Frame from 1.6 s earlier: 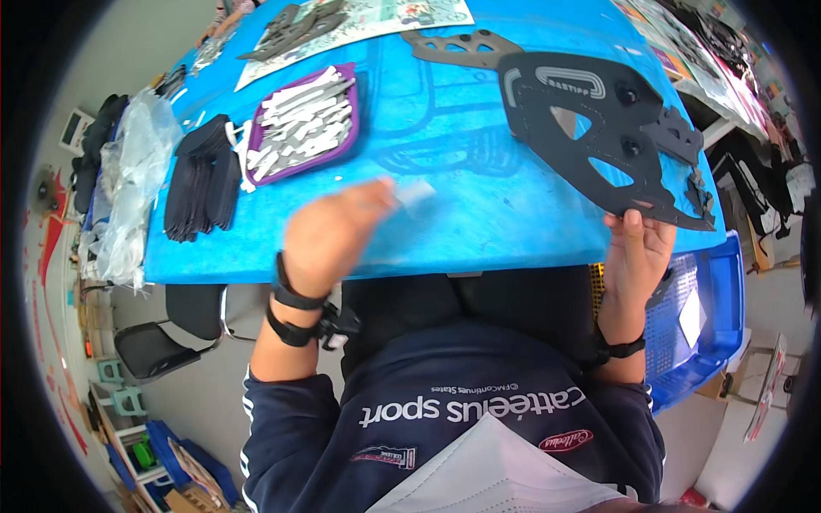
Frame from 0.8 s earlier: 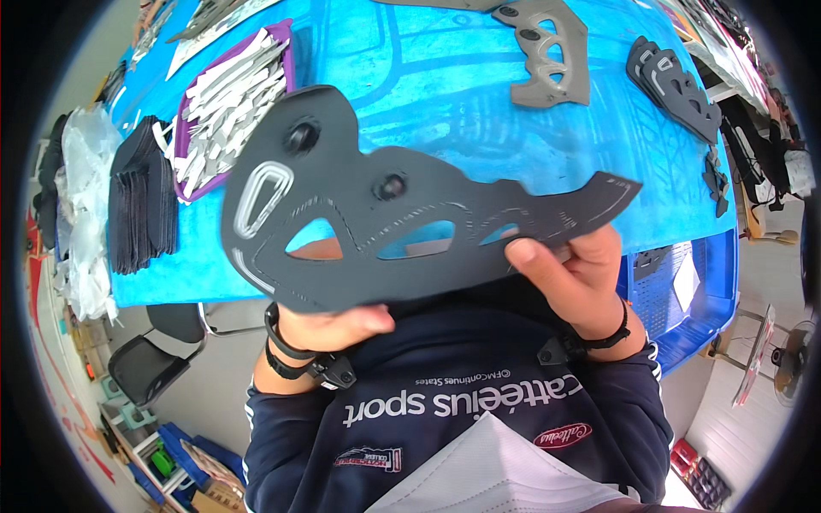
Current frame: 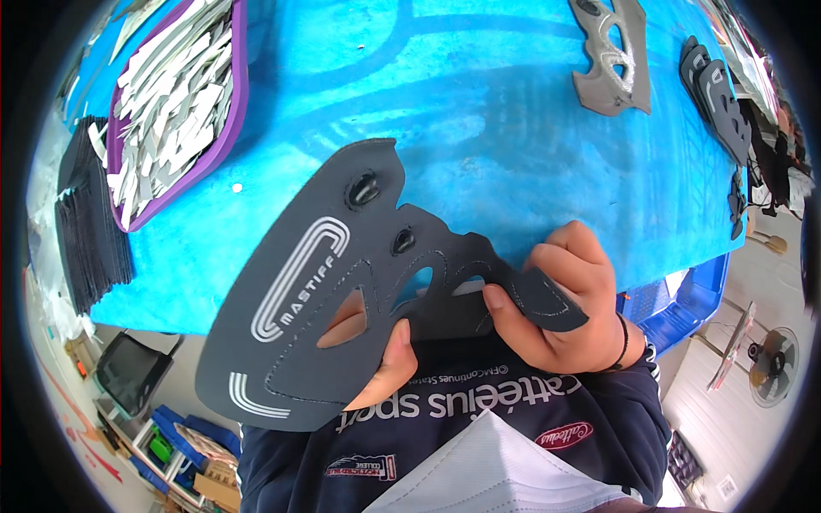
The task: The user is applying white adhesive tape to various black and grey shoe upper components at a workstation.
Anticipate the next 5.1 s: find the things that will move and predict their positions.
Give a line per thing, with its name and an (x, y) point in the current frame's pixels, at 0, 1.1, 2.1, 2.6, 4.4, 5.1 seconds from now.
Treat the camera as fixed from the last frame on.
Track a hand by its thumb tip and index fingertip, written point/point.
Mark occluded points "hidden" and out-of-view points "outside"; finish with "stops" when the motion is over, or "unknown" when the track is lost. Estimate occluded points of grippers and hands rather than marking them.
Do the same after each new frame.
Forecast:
black and grey shoe upper panel: (385, 276) (358, 292) (642, 94) (673, 142) (694, 157) (480, 263)
short white and grey tape strip: (468, 287) (488, 303) hidden hidden hidden (569, 276)
long white and grey tape strip: hidden hidden hidden hidden (521, 305) (486, 280)
left hand: (390, 323)/(379, 256) (382, 349)/(369, 302) (151, 64)/(156, 42) (181, 50)/(188, 41) (508, 299)/(527, 188) (385, 300)/(370, 305)
right hand: (494, 294)/(520, 295) (483, 329)/(502, 292) (676, 164)/(674, 149) (684, 175)/(683, 160) (712, 237)/(725, 216) (571, 270)/(579, 259)

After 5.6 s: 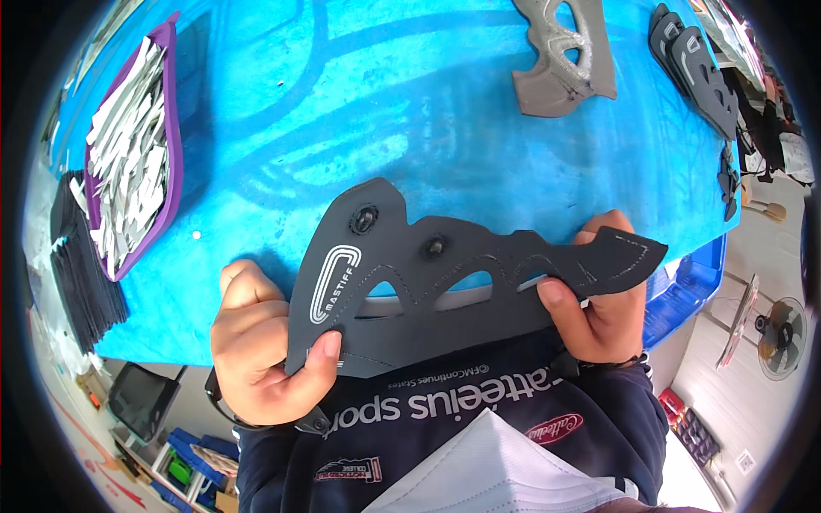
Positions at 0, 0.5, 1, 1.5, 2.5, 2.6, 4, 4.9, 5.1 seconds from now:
black and grey shoe upper panel: (436, 282) (431, 279) (430, 267) (411, 313) (496, 219) (429, 213) (396, 247) (389, 218) (389, 218)
short white and grey tape strip: (531, 282) (529, 278) (524, 270) (577, 355) (436, 213) (346, 260) (321, 280) hidden hidden
long white and grey tape strip: (443, 303) (438, 298) (437, 293) (432, 354) (546, 261) (459, 246) (415, 266) hidden hidden
navy fabric patch with white backing: hidden hidden hidden hidden hidden hidden (298, 223) (396, 288) (392, 278)
left hand: (331, 336)/(316, 342) (327, 326)/(312, 336) (332, 315)/(299, 342) (313, 372)/(246, 318) (87, 266)/(72, 259) (95, 245)/(79, 241) (260, 238)/(247, 184) (354, 338)/(329, 294) (339, 326)/(314, 291)
right hand: (537, 282)/(546, 262) (538, 276)/(543, 255) (530, 274)/(541, 257) (509, 368)/(529, 336) (530, 278)/(523, 288) (415, 294)/(401, 273) (431, 283)/(458, 182) (478, 311)/(469, 299) (482, 289)/(468, 280)

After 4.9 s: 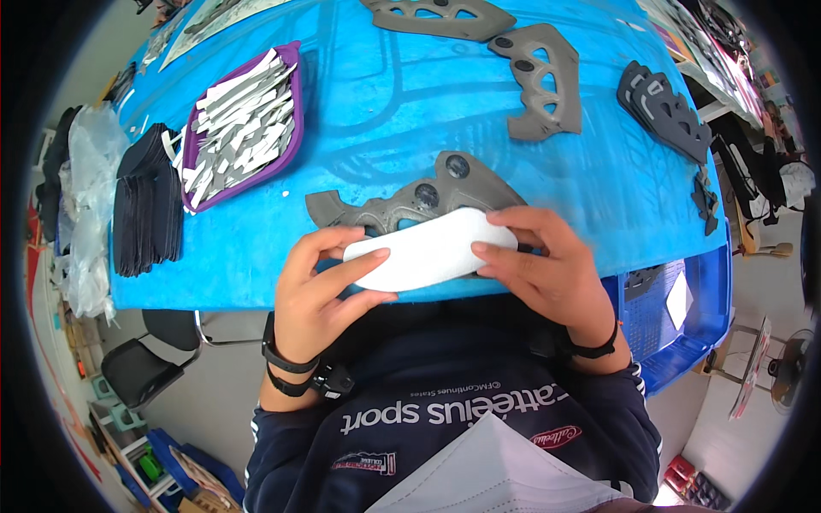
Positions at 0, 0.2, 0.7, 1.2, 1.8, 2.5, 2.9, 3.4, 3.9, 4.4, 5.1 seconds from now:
black and grey shoe upper panel: (430, 209) (430, 209) (430, 209) (430, 209) (430, 209) (430, 209) (430, 209) (540, 199) (561, 211) (680, 122) (692, 142)
black and grey shoe upper panel: (545, 81) (545, 81) (545, 81) (545, 81) (545, 81) (545, 81) (545, 81) (545, 81) (545, 81) (545, 81) (590, 85)
navy fabric patch with white backing: (430, 251) (427, 248) (424, 239) (426, 240) (427, 239) (425, 219) (423, 221) (488, 222) (580, 226) hidden hidden
left hand: (388, 300)/(380, 254) (378, 289)/(369, 249) (379, 282)/(371, 248) (374, 280)/(371, 248) (376, 275)/(375, 244) (392, 279)/(409, 228) (370, 259)/(377, 219) (421, 338)/(272, 291) (485, 272)/(485, 224) (474, 159)/(475, 102) (195, 230)/(183, 211)
right hand: (487, 275)/(480, 253) (491, 267)/(480, 249) (495, 255)/(492, 231) (495, 258)/(494, 236) (495, 256)/(495, 233) (438, 264)/(431, 221) (478, 250)/(484, 205) (550, 243)/(544, 222) (629, 239)/(629, 196) (706, 143)/(736, 158) (634, 118)/(629, 86)

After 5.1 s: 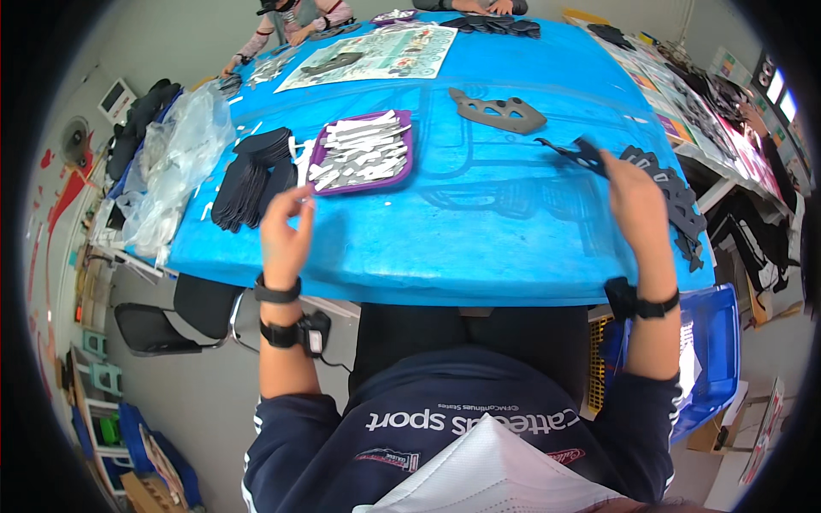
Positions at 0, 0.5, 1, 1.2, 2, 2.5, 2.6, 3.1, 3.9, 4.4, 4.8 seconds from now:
black and grey shoe upper panel: (584, 156) (547, 207) (565, 217) (571, 218) (566, 224) (579, 216) (576, 216) (547, 212) (451, 258) (460, 245) (470, 254)
left hand: (311, 204)/(306, 188) (278, 192)/(265, 181) (343, 172)/(337, 165) (335, 174)/(331, 165) (337, 160)/(344, 152) (353, 143)/(369, 121) (346, 158)/(360, 132) (485, 265)/(490, 253) (457, 296)/(458, 265) (458, 292)/(465, 259) (461, 286)/(466, 271)
right hand: (613, 176)/(609, 155) (604, 237)/(612, 220) (621, 249)/(634, 234) (625, 253)/(638, 238) (620, 257)/(633, 243) (629, 255)/(641, 241) (628, 255)/(640, 241) (602, 250)/(614, 231) (512, 278)/(527, 270) (514, 276)/(528, 274) (515, 284)/(526, 278)

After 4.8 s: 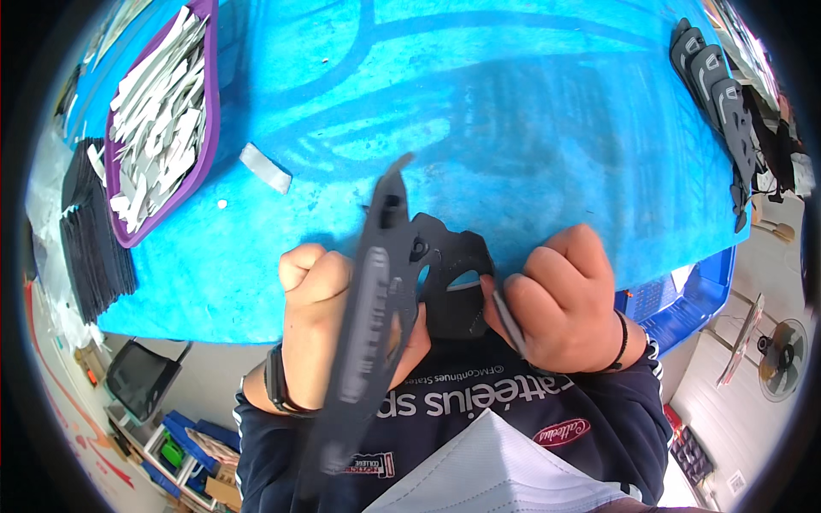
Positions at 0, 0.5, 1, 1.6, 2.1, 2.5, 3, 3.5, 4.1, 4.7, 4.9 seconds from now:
black and grey shoe upper panel: (404, 282) (355, 365) (696, 94) (698, 102) (697, 105) (699, 145) (480, 270) (480, 260) (478, 258) stops
short white and grey tape strip: (463, 285) hidden hidden hidden hidden hidden hidden (566, 234) (561, 238) stops
long white and grey tape strip: hidden hidden hidden hidden (440, 215) (465, 281) (477, 276) (488, 272) (483, 275) stops
left hand: (402, 308)/(405, 289) (430, 359)/(410, 313) (123, 104)/(127, 74) (156, 38)/(155, 32) (319, 252)/(304, 218) (452, 296)/(426, 227) (380, 308)/(360, 314) (375, 323)/(362, 327) (374, 324)/(361, 336) (373, 315)/(360, 330) (373, 315)/(350, 335)
right hand: (500, 285)/(522, 292) (463, 363)/(472, 332) (706, 161)/(698, 149) (701, 165)/(689, 148) (702, 168)/(692, 151) (715, 226)/(717, 210) (563, 231)/(567, 210) (575, 221)/(575, 204) (571, 225)/(571, 208) (572, 223)/(571, 206) (565, 225)/(571, 205)

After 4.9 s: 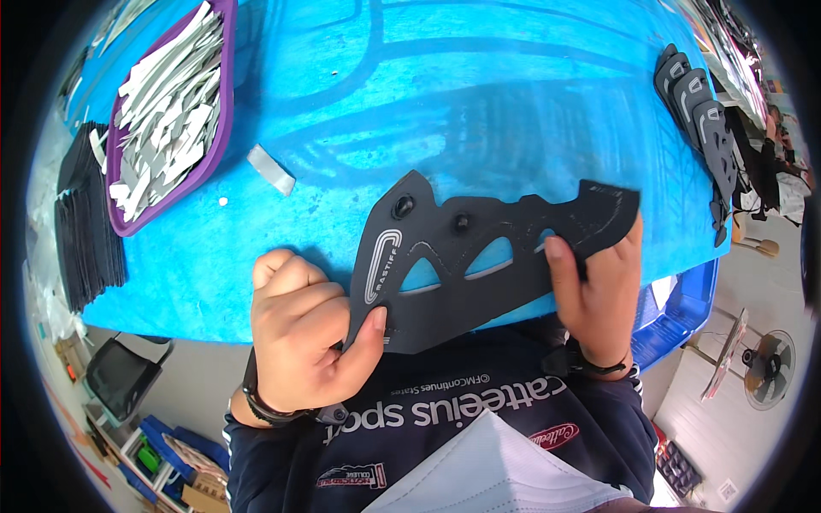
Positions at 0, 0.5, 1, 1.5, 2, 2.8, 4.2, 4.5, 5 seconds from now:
black and grey shoe upper panel: (466, 259) (467, 282) (438, 306) (398, 321) (448, 233) (435, 222) stops
short white and grey tape strip: (541, 248) (592, 301) (585, 345) (555, 367) (381, 283) hidden hidden hidden hidden
long white and grey tape strip: (470, 277) (479, 327) (456, 403) (409, 438) (490, 297) (519, 375) hidden hidden hidden
navy fabric patch with white backing: hidden hidden hidden hidden hidden (260, 448) (430, 261) (429, 258) (422, 253)
left hand: (367, 314)/(344, 331) (350, 327)/(326, 307) (364, 397)/(294, 349) (315, 398)/(234, 331) (123, 210)/(106, 201) (339, 445)/(101, 401) (363, 311)/(354, 279) (365, 306)/(356, 277) (370, 302)/(370, 261)
right hand: (549, 240)/(556, 221) (540, 318)/(565, 292) (495, 365)/(513, 329) (555, 379)/(551, 348) (422, 328)/(415, 292) (419, 440)/(401, 436) (511, 270)/(512, 244) (514, 267)/(515, 245) (473, 302)/(490, 246)

